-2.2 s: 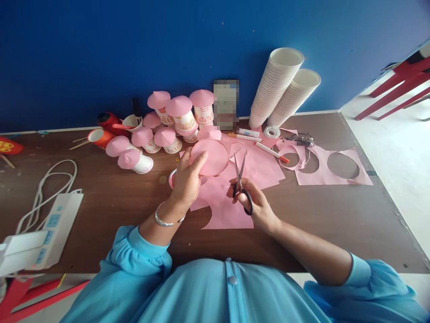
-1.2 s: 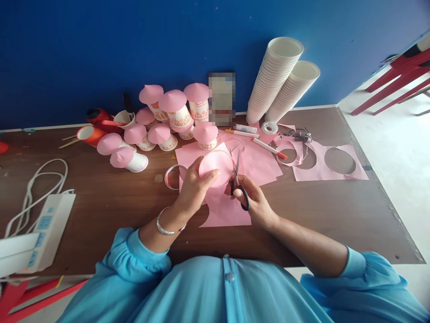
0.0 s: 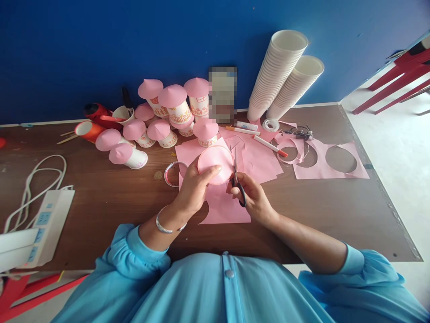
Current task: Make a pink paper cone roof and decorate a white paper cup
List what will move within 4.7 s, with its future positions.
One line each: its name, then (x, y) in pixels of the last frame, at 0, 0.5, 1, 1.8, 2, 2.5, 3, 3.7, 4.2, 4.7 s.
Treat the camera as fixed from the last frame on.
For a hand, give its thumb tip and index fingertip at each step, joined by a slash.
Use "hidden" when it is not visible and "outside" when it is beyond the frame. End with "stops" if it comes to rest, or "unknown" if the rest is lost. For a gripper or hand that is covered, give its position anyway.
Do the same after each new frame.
pink paper circle: (215, 165) (216, 165) (216, 165) (215, 164) (215, 164) (214, 163) (212, 162) (209, 161) (208, 159) (207, 157)
left hand: (222, 164)/(223, 158) (223, 164)/(225, 159) (223, 164)/(224, 157) (220, 165)/(218, 158) (221, 164)/(217, 160) (222, 163)/(216, 158) (219, 161)/(215, 150) (217, 158)/(215, 156) (213, 157)/(208, 149) (209, 155)/(205, 150)

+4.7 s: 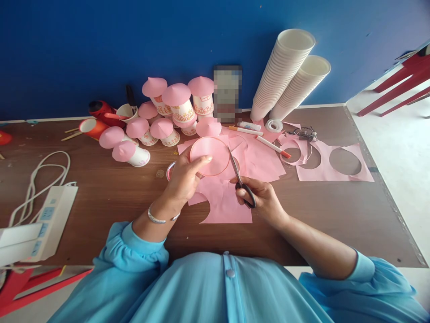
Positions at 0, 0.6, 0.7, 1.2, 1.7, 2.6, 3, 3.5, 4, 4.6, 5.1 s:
left hand: (212, 154)/(208, 149) (215, 152)/(211, 154) (215, 152)/(212, 154) (217, 157)/(218, 152) (220, 162)/(218, 164) (219, 159)/(218, 159) (217, 159)/(217, 157) (216, 159)/(213, 157) unknown

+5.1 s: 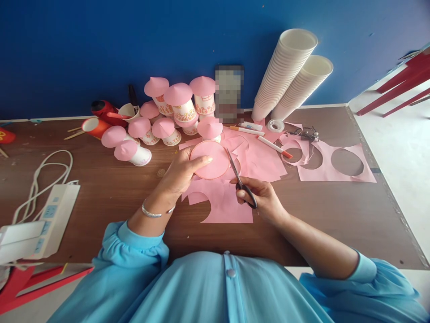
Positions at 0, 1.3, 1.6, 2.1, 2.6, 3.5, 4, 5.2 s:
pink paper circle: (210, 160) (213, 167) (211, 167) (209, 167) (209, 167) (214, 157) (211, 149) (196, 150)
black-handled scissors: (239, 180) (239, 180) (238, 180) (239, 181) (239, 182) (244, 174) (244, 172) (241, 169)
left hand: (216, 156)/(219, 151) (216, 166)/(221, 158) (217, 164)/(220, 158) (217, 164)/(221, 156) (216, 165)/(221, 158) (217, 157)/(218, 152) (212, 147)/(212, 157) (195, 148)/(197, 148)
right hand: (234, 193)/(229, 184) (233, 192)/(229, 185) (234, 192)/(228, 186) (233, 192)/(228, 187) (235, 191)/(229, 186) (239, 183)/(236, 179) (238, 182)/(236, 175) (248, 177)/(245, 167)

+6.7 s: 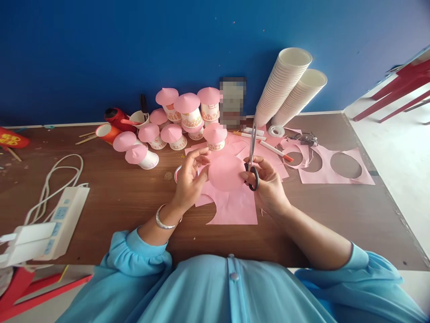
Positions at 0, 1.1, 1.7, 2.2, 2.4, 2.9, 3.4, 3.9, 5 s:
black-handled scissors: (251, 162) (242, 168) (250, 185) (246, 188) stops
left hand: (210, 166)/(212, 155) (223, 174)/(224, 173) (218, 170)/(218, 170) (222, 176)/(217, 179) stops
right hand: (240, 174)/(245, 163) (233, 180)/(238, 169) (248, 196)/(244, 184) (245, 200)/(234, 187) (245, 199)/(234, 187) stops

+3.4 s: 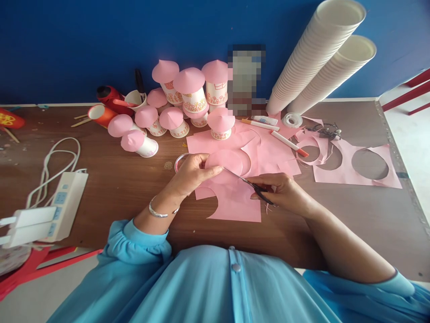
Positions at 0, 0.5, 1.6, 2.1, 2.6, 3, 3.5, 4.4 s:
black-handled scissors: (252, 184) (252, 184) (253, 185) (252, 185) (252, 185) (252, 185) (253, 185) (269, 163)
left hand: (225, 169)/(219, 172) (226, 168)/(220, 171) (226, 169)/(221, 171) (225, 169)/(222, 171) (226, 171)/(223, 171) (226, 170)/(223, 172) (225, 171)/(224, 171) (220, 165)/(222, 161)
right hand: (250, 194)/(240, 181) (252, 193)/(241, 181) (252, 194)/(241, 181) (254, 194)/(241, 181) (254, 194)/(242, 182) (253, 194)/(241, 182) (254, 195)/(241, 182) (278, 171)/(275, 162)

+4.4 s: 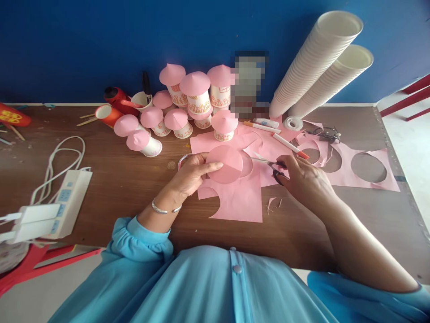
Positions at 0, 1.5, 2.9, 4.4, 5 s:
pink paper circle: (224, 164) (231, 174) (228, 180) (228, 176) (232, 181)
black-handled scissors: (271, 164) (279, 171) stops
left hand: (224, 164)/(226, 161) (233, 171)/(224, 175) (229, 169)/(222, 176) (228, 164)/(220, 169) (234, 176)/(222, 177)
right hand: (279, 172)/(276, 164) (235, 175)/(243, 179) (237, 170)/(234, 177) (237, 173)/(241, 181) (236, 173)/(242, 188)

